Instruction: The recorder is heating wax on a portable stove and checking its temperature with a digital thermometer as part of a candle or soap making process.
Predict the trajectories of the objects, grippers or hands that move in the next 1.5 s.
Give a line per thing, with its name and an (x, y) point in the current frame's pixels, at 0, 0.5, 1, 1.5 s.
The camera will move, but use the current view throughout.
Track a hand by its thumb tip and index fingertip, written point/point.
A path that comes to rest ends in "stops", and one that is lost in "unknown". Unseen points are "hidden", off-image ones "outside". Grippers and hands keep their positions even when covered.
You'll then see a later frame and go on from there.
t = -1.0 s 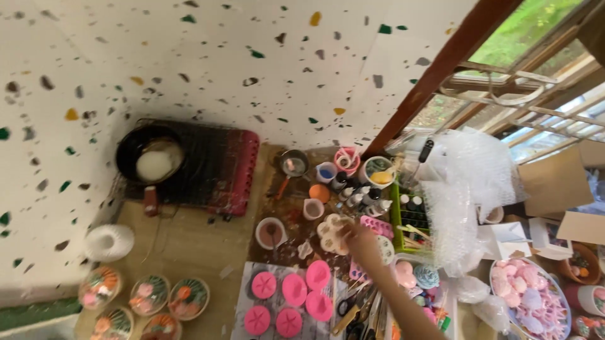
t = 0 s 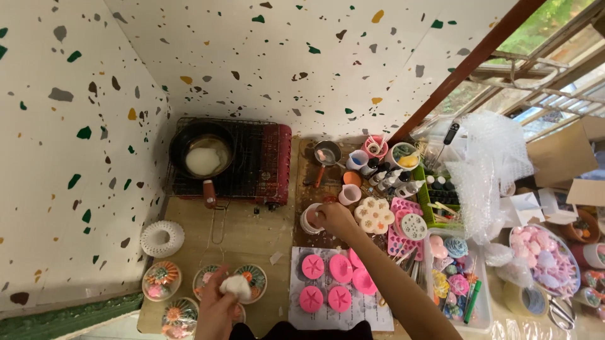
crumpled white tissue: (235, 287) (220, 270) (227, 267) (226, 265)
left hand: (232, 296)/(224, 269) (220, 263)/(224, 259) (223, 259)/(229, 263) (214, 260)/(225, 261)

